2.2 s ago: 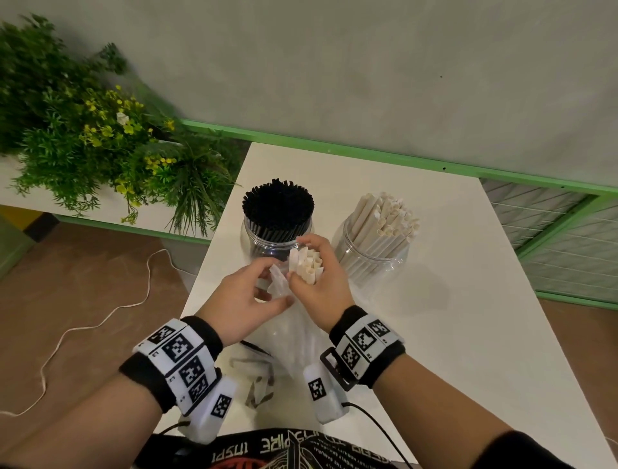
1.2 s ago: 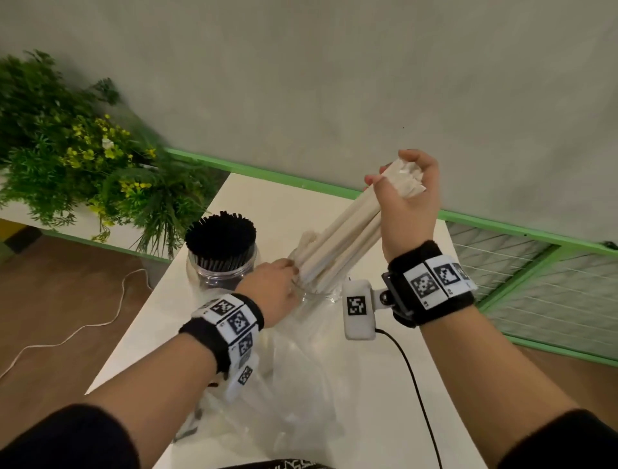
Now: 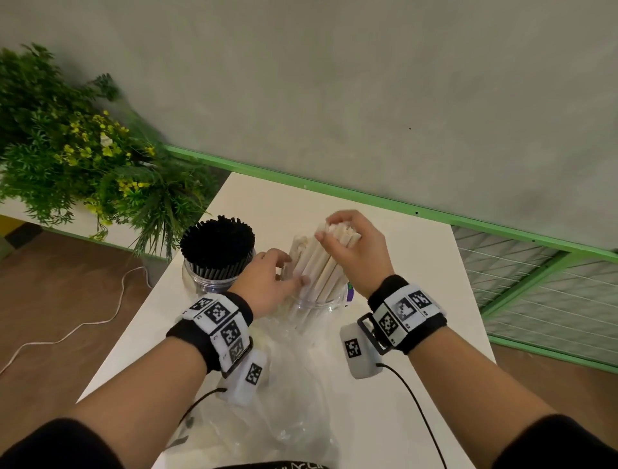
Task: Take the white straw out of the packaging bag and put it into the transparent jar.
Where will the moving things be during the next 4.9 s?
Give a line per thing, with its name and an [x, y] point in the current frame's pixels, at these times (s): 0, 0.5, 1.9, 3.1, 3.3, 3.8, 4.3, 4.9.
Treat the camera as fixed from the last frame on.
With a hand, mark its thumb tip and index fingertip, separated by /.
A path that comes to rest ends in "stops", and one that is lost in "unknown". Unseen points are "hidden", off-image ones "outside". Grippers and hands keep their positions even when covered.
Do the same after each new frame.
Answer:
bundle of white paper-wrapped straws: [322, 268] [320, 269] [308, 278] [308, 278] [308, 278] hidden hidden hidden
left hand: [310, 278]/[291, 255] [326, 287]/[304, 243] [309, 279]/[301, 242] [301, 274]/[298, 255] [302, 276]/[302, 269] [281, 270]/[291, 260] [274, 288]/[290, 276] [233, 287]/[248, 276]
right hand: [319, 232]/[328, 218] [309, 295]/[320, 262] [327, 283]/[323, 250] [322, 280]/[318, 254] [322, 286]/[318, 252] [300, 283]/[298, 253] [302, 274]/[296, 251] [290, 273]/[288, 244]

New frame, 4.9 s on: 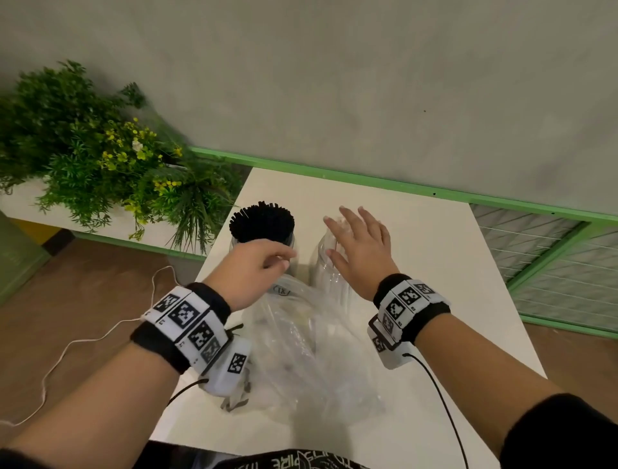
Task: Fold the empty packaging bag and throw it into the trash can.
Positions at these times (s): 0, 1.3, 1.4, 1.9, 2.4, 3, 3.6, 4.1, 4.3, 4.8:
clear plastic packaging bag: [311, 350] [301, 291] [309, 288] [287, 225] [291, 242] [286, 213] [287, 247] [281, 226] [281, 207] [273, 232]
left hand: [286, 259]/[297, 249] [258, 251]/[259, 255] [247, 244]/[248, 250] [201, 185]/[209, 200] [178, 178]/[165, 192] [259, 292]/[267, 284] [214, 238]/[200, 206] [204, 224]/[189, 218] [234, 221]/[235, 195] [257, 204]/[260, 190]
right hand: [331, 248]/[326, 222] [358, 207]/[350, 208] [375, 198]/[368, 196] [349, 273]/[353, 281] [405, 262]/[392, 261] [360, 261]/[350, 265] [359, 254]/[376, 249] [348, 224]/[352, 222] [321, 206]/[325, 208] [261, 248]/[297, 186]

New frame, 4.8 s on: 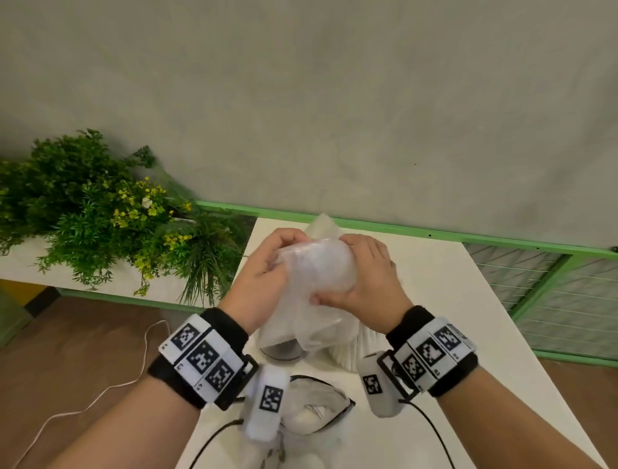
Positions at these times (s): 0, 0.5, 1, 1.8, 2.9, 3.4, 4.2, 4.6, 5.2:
clear plastic packaging bag: [315, 285] [315, 259] [329, 274] [322, 292] [277, 285] [210, 347] outside outside hidden
left hand: [305, 261]/[312, 249] [290, 252]/[292, 249] [314, 279]/[320, 259] [320, 297]/[320, 279] [297, 294]/[278, 269] [227, 338]/[216, 338] unknown
right hand: [307, 303]/[333, 241] [320, 280]/[337, 231] [361, 268]/[343, 256] [313, 328]/[325, 265] [297, 306]/[288, 299] [283, 374]/[287, 361] unknown

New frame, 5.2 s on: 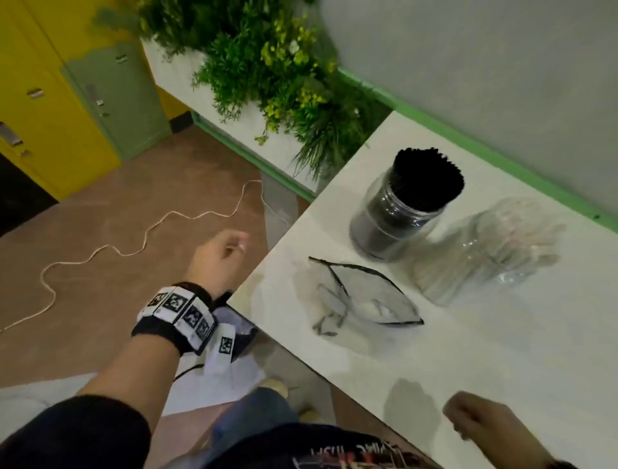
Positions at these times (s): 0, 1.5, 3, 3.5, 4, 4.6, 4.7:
frosted zip bag with black trim and lettering: [359, 305] [400, 285] [345, 280] [342, 303] [340, 307] [333, 307] [333, 306]

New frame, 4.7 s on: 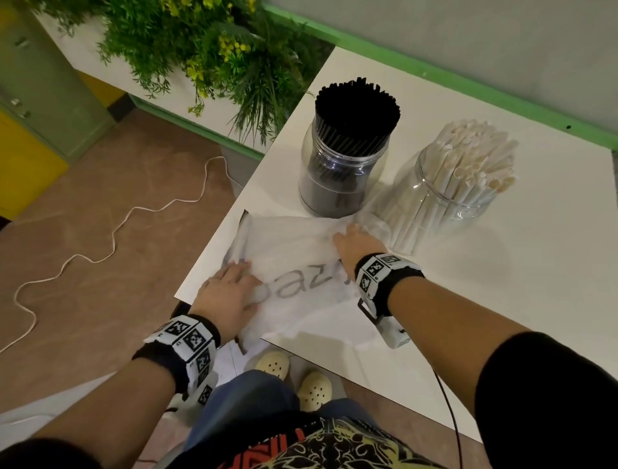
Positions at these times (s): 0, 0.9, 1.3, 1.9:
frosted zip bag with black trim and lettering: [297, 276] [331, 282] [356, 258] [337, 256]
left hand: [259, 304]/[259, 278] [329, 290]/[335, 277] [347, 287]/[352, 231] [331, 250]/[313, 203]
right hand: [347, 263]/[342, 238] [347, 283]/[334, 253] [358, 269]/[366, 239] [368, 258]/[351, 272]

